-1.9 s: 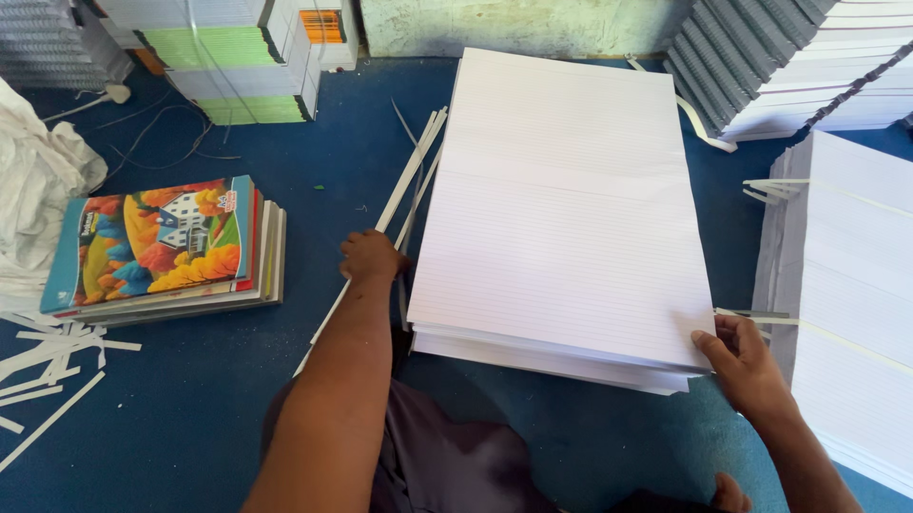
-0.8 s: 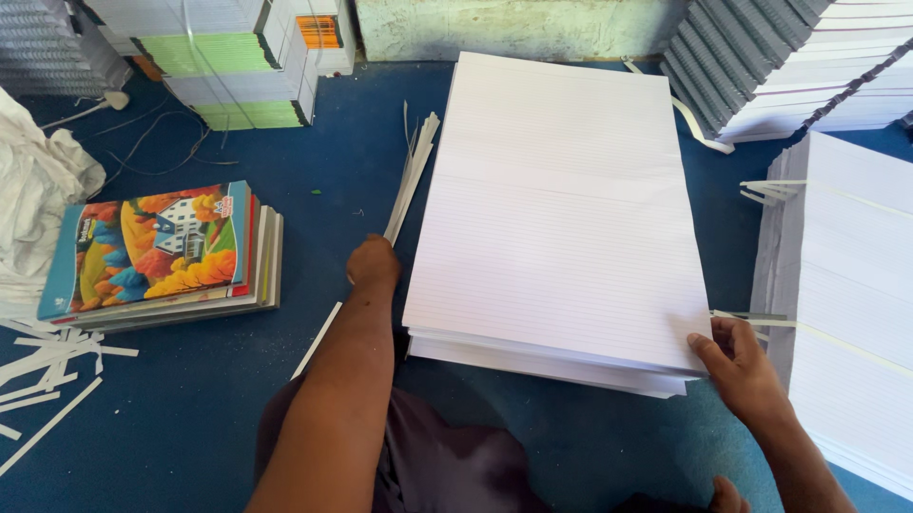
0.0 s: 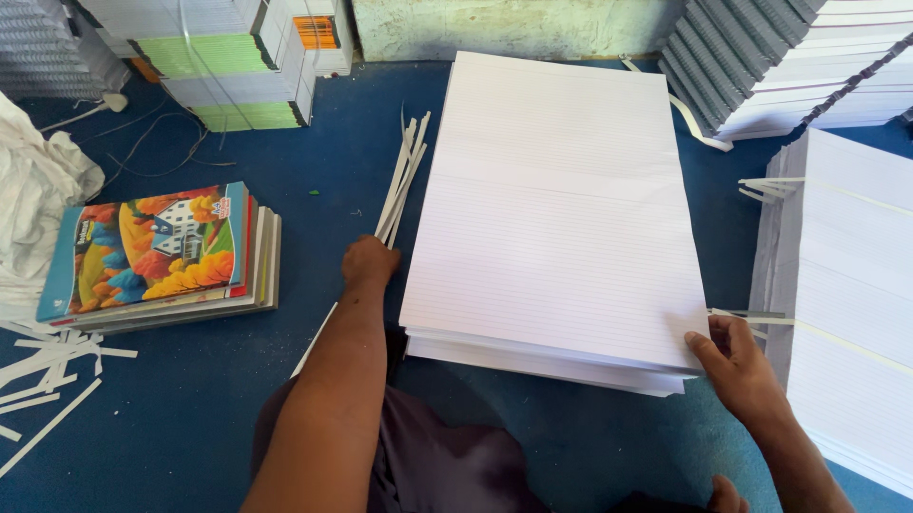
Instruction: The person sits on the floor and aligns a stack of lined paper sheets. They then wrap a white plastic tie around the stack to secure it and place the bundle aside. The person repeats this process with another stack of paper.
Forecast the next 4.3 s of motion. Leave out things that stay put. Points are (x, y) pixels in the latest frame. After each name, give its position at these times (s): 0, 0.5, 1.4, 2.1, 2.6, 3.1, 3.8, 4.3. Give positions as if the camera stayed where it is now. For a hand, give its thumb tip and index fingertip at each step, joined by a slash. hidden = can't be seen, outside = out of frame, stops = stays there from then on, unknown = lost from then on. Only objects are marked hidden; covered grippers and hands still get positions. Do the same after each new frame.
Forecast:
bunch of white strips: (381, 239) (379, 238) (377, 133) (505, 218) (524, 241) stops
wide white strip: hidden hidden hidden hidden hidden hidden (507, 206) (539, 203)
thin white strip: hidden hidden hidden hidden hidden hidden (555, 206) (638, 194)
left hand: (390, 253)/(368, 249) (383, 253)/(370, 248) (404, 70)/(414, 68) (520, 203)/(527, 205) (533, 230)/(535, 231) (527, 228)/(538, 231) (535, 225)/(539, 230) (526, 233)/(529, 221)
right hand: (692, 333)/(711, 330) (693, 333)/(711, 330) (689, 329)/(706, 322) (687, 331)/(706, 321) (666, 319)/(685, 297) (532, 308)/(536, 324) (571, 304)/(573, 293) (633, 291)/(633, 276)

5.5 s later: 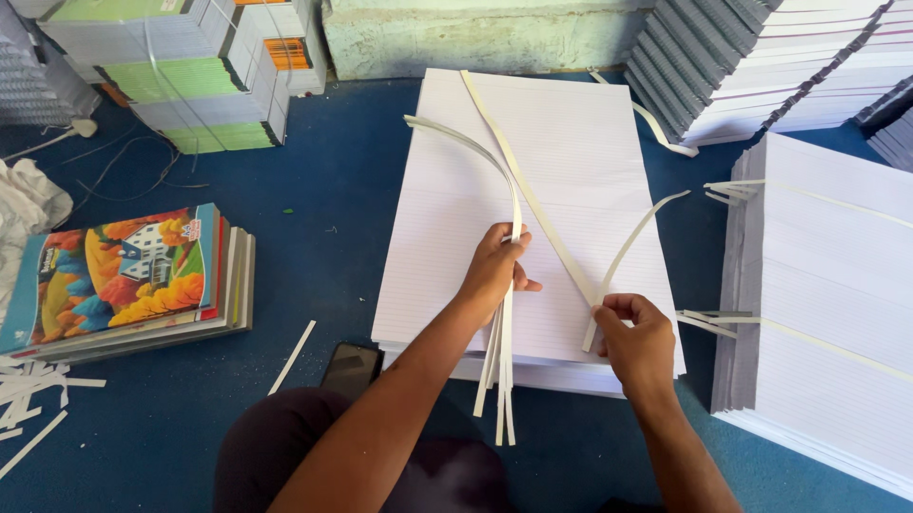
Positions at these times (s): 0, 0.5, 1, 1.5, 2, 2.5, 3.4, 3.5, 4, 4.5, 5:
bunch of white strips: (512, 254) (510, 254) (509, 255) (512, 255) (507, 256) (500, 255) (495, 250) stops
thin white strip: (631, 239) (610, 243) (603, 233) (563, 204) (548, 209) (529, 198) (503, 214) (499, 208) (516, 187) (515, 202) (515, 202)
left hand: (526, 239)/(529, 233) (524, 243)/(528, 235) (521, 247)/(524, 241) (525, 244)/(526, 242) (518, 245)/(522, 243) (521, 246)/(512, 241) (519, 241)/(519, 224) (517, 239)/(516, 223) (490, 223)/(504, 223) (503, 222)/(510, 231) (505, 227)/(510, 233)
right hand: (597, 309)/(604, 307) (568, 321)/(570, 328) (583, 306)/(587, 306) (566, 313)/(565, 305) (561, 318)/(558, 310) (570, 320)/(568, 305) (577, 309)/(576, 290) (581, 306)/(583, 286) (580, 304)/(583, 289) (539, 320)/(551, 302) (550, 321)/(554, 315)

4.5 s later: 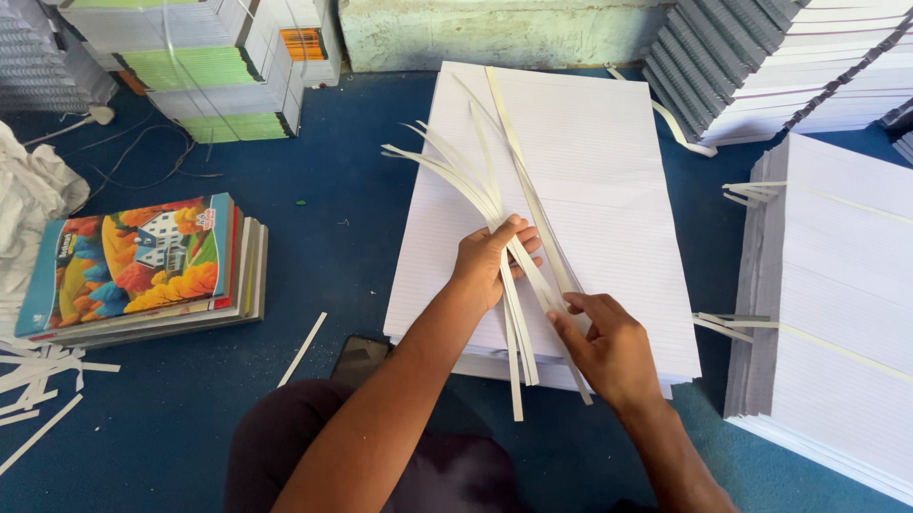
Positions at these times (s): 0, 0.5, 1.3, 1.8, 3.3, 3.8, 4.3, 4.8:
right hand: (553, 318)/(565, 300) (564, 319)/(568, 313) (583, 308)/(581, 304) (591, 296)/(601, 286) (628, 283)/(627, 293) (631, 282)/(631, 287) (619, 294)/(627, 288) (614, 298)/(617, 296)

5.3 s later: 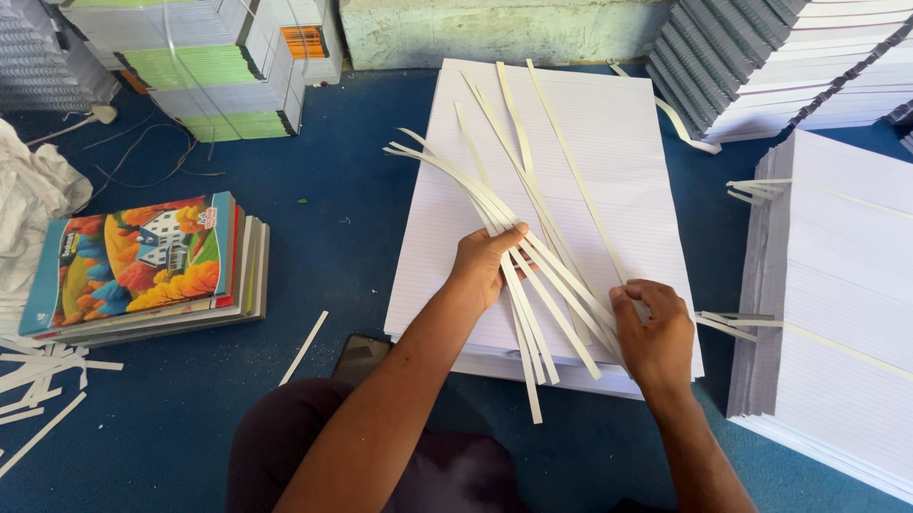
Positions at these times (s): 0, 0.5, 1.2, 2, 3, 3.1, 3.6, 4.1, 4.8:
white strip: hidden (529, 236) (546, 186) (565, 176) (561, 196) stops
curved white strip: hidden hidden hidden hidden hidden hidden (519, 233) (472, 217) (581, 192)
right hand: (618, 291)/(620, 294) (595, 304)/(597, 301) (636, 282)/(635, 292) (668, 288)/(676, 292) (641, 289)/(649, 289) (639, 291)/(650, 287) (576, 328)/(585, 306) (591, 309)/(594, 303) (620, 298)/(630, 285)

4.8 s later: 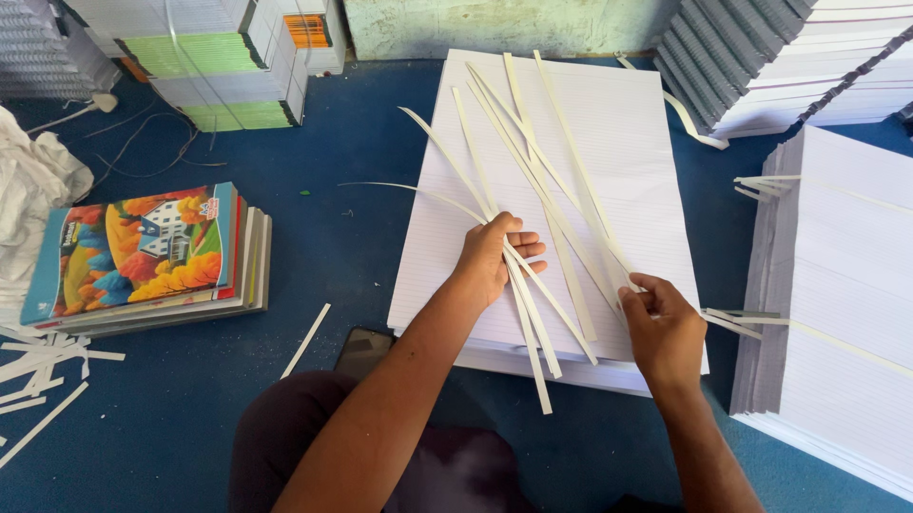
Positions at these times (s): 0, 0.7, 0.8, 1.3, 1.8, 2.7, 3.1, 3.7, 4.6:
curved white strip: (588, 185) (612, 190) (604, 190) (594, 185) stops
white strip: hidden hidden hidden hidden hidden (453, 220) (461, 158) (556, 183) (556, 184)
left hand: (516, 221)/(522, 224) (513, 237)/(518, 227) (516, 244)/(519, 227) (520, 233)/(525, 225) (519, 226)/(525, 225) (513, 225)/(524, 225) (516, 217)/(526, 227) (515, 233)/(525, 228) (531, 220)/(533, 228)
right hand: (626, 292)/(636, 279) (628, 284)/(627, 277) (627, 284)/(624, 277) (594, 299)/(602, 285) (574, 316)/(578, 302) (602, 297)/(600, 283) (602, 298)/(595, 288) (623, 289)/(625, 274) (571, 314)/(579, 291)

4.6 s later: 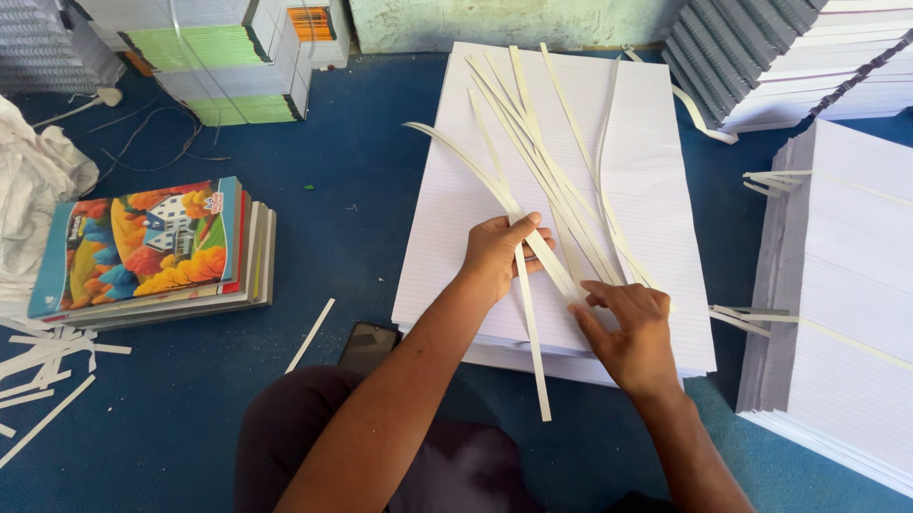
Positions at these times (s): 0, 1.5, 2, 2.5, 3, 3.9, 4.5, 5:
white strip: hidden hidden hidden (513, 213) (450, 211) (610, 174) (627, 174) (626, 172)
left hand: (536, 216)/(538, 224) (522, 219)/(535, 225) (527, 216)/(538, 226) (526, 212)/(536, 222) (534, 205)/(534, 223) (524, 213)/(528, 221) (515, 223)/(530, 222) (518, 218)/(531, 221)
right hand: (576, 311)/(585, 288) (634, 281)/(641, 266) (593, 293)/(613, 274) (565, 314)/(577, 294) (586, 299)/(589, 290) (605, 289)/(610, 280) (599, 298)/(613, 278) (566, 305)/(580, 284)

